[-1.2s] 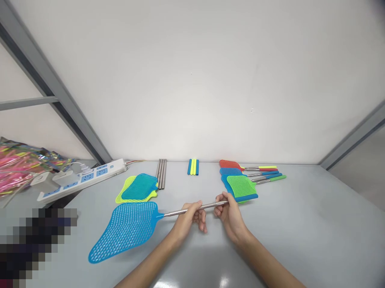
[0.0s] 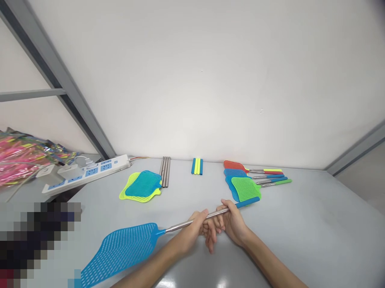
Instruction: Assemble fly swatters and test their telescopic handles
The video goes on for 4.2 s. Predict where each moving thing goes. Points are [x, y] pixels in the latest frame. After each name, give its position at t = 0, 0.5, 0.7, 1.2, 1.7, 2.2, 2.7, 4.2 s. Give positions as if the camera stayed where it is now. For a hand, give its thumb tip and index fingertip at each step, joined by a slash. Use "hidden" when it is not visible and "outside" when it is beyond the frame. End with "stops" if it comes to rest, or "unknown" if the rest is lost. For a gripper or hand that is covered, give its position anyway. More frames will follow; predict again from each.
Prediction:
blue fly swatter with telescopic metal handle: [184, 225] [185, 229] [185, 227] [185, 228] [188, 224] [190, 212] [205, 201] [196, 206]
left hand: [209, 208]/[217, 241] [208, 212]/[218, 249] [210, 212]/[220, 251] [211, 213]/[221, 260] [211, 210]/[222, 241] [210, 203]/[212, 224] [199, 194]/[206, 211] [202, 198]/[205, 212]
right hand: [223, 200]/[223, 224] [220, 204]/[223, 231] [220, 204]/[221, 231] [218, 204]/[219, 232] [219, 203]/[220, 227] [218, 202]/[218, 222] [228, 195]/[229, 207] [221, 203]/[223, 212]

